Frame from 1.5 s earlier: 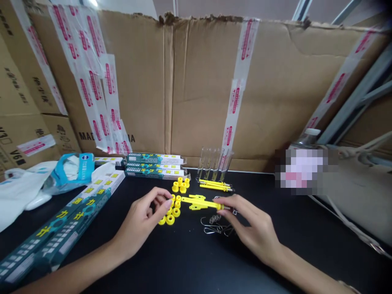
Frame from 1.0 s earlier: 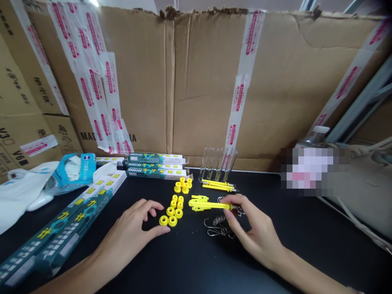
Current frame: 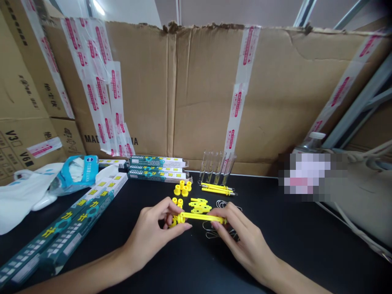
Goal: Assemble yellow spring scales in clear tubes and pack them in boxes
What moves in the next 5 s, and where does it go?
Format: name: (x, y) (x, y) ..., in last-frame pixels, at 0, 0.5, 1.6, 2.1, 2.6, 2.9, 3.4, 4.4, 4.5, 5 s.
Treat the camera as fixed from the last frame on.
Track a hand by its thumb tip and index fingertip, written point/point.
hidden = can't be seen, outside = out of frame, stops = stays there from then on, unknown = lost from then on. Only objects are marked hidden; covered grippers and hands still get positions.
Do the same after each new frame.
yellow rod with metal spring: (205, 217) (201, 226) (198, 239) (192, 242) (176, 208) (172, 202) (168, 197) (177, 216) (177, 216) (181, 218)
yellow ring cap: (181, 217) (176, 221) (185, 240) (187, 243) (170, 212) (169, 208) (167, 201) (177, 219) (178, 219) (182, 222)
metal wire hook: (231, 234) (231, 234) (231, 234) (231, 234) (231, 234) (231, 234) (236, 235) (200, 241) (197, 241) (194, 254)
left hand: (188, 223)/(180, 218) (186, 229)/(180, 221) (194, 255)/(188, 237) (196, 252)/(197, 240) (175, 210)/(176, 212) (175, 202)/(174, 206) (176, 203)/(171, 198) (192, 222)/(175, 208) (192, 223)/(175, 209) (196, 225)/(179, 209)
right hand: (217, 223)/(210, 217) (215, 231)/(208, 226) (209, 246)/(203, 239) (201, 252)/(199, 239) (233, 209)/(236, 216) (237, 234)/(234, 230) (237, 235)/(243, 238) (196, 238)/(193, 248) (198, 237)/(189, 248) (192, 251)/(197, 240)

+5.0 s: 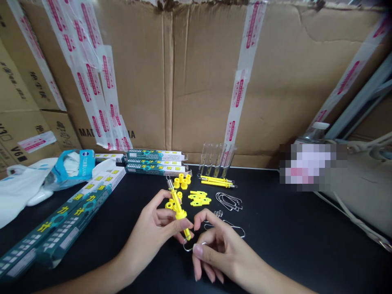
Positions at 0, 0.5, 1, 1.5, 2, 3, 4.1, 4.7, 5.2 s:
yellow rod with metal spring: (179, 211) (178, 212) (171, 210) (169, 222) (173, 232) (175, 244) (170, 257) (168, 262) (178, 255)
yellow ring cap: (181, 215) (179, 215) (173, 212) (172, 222) (173, 232) (172, 253) (166, 263) (163, 272) (163, 273)
metal wire hook: (192, 247) (193, 247) (191, 240) (198, 224) (200, 222) (198, 229) (195, 229) (193, 232) (192, 235)
left hand: (195, 217)/(177, 202) (193, 219)/(181, 205) (190, 218)/(178, 208) (195, 227)/(189, 220) (193, 240)/(196, 227) (200, 233)/(190, 225) (201, 234)/(182, 237) (201, 235)/(180, 244) (189, 245)/(181, 253)
right hand: (191, 244)/(196, 233) (193, 241)/(198, 231) (186, 245)/(194, 248) (197, 233)/(195, 228) (200, 225)/(199, 209) (198, 224)/(193, 215) (204, 234)/(199, 238) (209, 243)/(197, 237) (199, 244)/(202, 260)

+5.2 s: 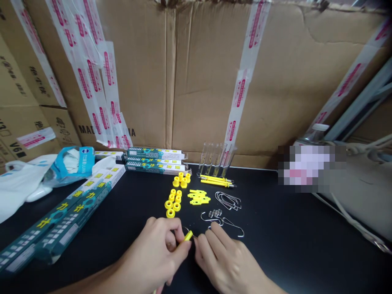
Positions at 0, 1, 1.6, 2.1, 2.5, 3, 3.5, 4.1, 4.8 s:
yellow rod with metal spring: (178, 252) (168, 263) (165, 263) (164, 265) (165, 262) (170, 267) (181, 254) (179, 266) (182, 247)
yellow ring cap: (163, 270) (164, 271) (163, 267) (163, 267) (164, 265) (169, 273) (171, 278) (173, 284) hidden
metal wire hook: (192, 234) (190, 235) (189, 234) (190, 236) (191, 233) (192, 231) (195, 228) (190, 228) (196, 242)
left hand: (189, 243)/(181, 251) (193, 247)/(181, 245) (196, 243)/(181, 238) (198, 245)/(183, 240) (198, 245)/(183, 242) (197, 244)/(187, 244) (192, 241)/(191, 243) (197, 236)/(190, 262) (199, 254)/(183, 266)
right hand: (198, 242)/(202, 257) (199, 244)/(203, 259) (202, 250)/(200, 254) (205, 251)/(197, 252) (202, 249)/(202, 255) (203, 241)/(202, 254) (204, 237)/(203, 256) (204, 239)/(199, 251) (196, 245)/(188, 232)

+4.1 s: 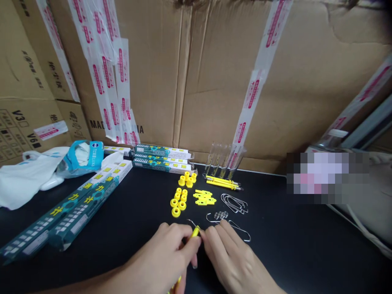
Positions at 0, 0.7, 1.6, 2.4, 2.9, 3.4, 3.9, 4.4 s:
yellow rod with metal spring: (184, 264) (188, 245) (180, 241) (194, 250) (189, 239) (183, 236) (190, 224) (191, 228)
yellow ring cap: (178, 281) hidden hidden hidden hidden (172, 237) (183, 209) (183, 208)
metal wire hook: (196, 227) (203, 241) (203, 238) (211, 246) (211, 246) (209, 253) (206, 260) (204, 269)
left hand: (203, 235)/(195, 260) (205, 254)/(189, 264) (203, 257)/(181, 254) (200, 248)/(199, 255) (202, 244)/(199, 235) (197, 246)/(197, 232) (195, 211)/(189, 198) (192, 201)/(190, 205)
right hand: (210, 239)/(204, 250) (203, 244)/(195, 230) (207, 237)/(199, 238) (215, 231)/(209, 242) (203, 253)/(196, 231) (200, 237)/(199, 252) (199, 246)/(195, 264) (211, 257)/(205, 237)

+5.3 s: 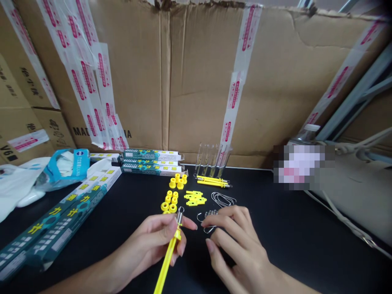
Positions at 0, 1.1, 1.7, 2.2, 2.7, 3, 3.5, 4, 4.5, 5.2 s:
yellow rod with metal spring: (169, 253) (163, 253) (161, 256) (161, 260) (160, 254) (161, 252) (161, 251) (161, 251) (161, 252) (166, 240)
yellow ring cap: (177, 235) (161, 259) (149, 278) (149, 280) (146, 278) (146, 277) (146, 277) (146, 276) (146, 276) hidden
flat yellow slotted tab: (196, 203) (196, 203) (196, 203) (201, 201) (196, 209) (195, 210) (197, 213) (200, 214) (202, 227) (195, 227)
left hand: (185, 221)/(196, 228) (187, 218)/(198, 229) (188, 218)/(193, 223) (192, 221)/(192, 225) (188, 222)/(191, 226) (187, 223)/(190, 226) (187, 222)/(189, 227) (188, 221)/(189, 227) (188, 222)/(190, 228) (189, 227)/(185, 219)
right hand: (213, 235)/(211, 250) (207, 199)/(204, 197) (197, 203)/(192, 201) (198, 199)/(198, 205) (195, 204)/(195, 215) (198, 209)/(191, 210) (194, 213)/(188, 210) (198, 215)/(189, 209) (205, 231)/(194, 229) (195, 231)/(194, 242)

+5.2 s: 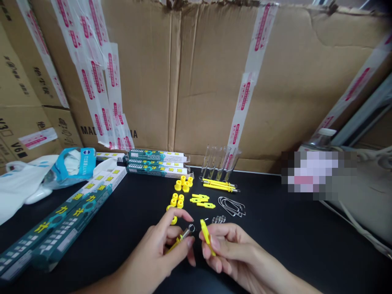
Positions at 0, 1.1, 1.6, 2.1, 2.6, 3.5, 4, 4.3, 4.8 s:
yellow rod with metal spring: (173, 246) (164, 239) (164, 236) (169, 238) (170, 241) (171, 239) (170, 242) (169, 243) (170, 237)
metal wire hook: hidden hidden (145, 285) hidden hidden outside hidden hidden hidden
flat yellow slotted tab: (207, 236) (205, 235) (205, 245) (204, 251) (202, 230) (195, 241) (193, 242) (191, 242) (192, 237)
left hand: (198, 234)/(192, 224) (189, 228)/(186, 229) (188, 226)/(187, 226) (188, 232)/(184, 231) (190, 236)/(186, 237) (184, 236)/(184, 238) (183, 237)/(184, 239) (180, 239)/(184, 239) (185, 235)/(174, 232)
right hand: (206, 240)/(204, 251) (206, 235)/(194, 230) (206, 245)/(196, 243) (203, 250)/(195, 250) (203, 233)/(195, 229) (191, 246)/(202, 266) (185, 244)/(200, 266) (182, 243)/(199, 265) (189, 241)/(194, 256)

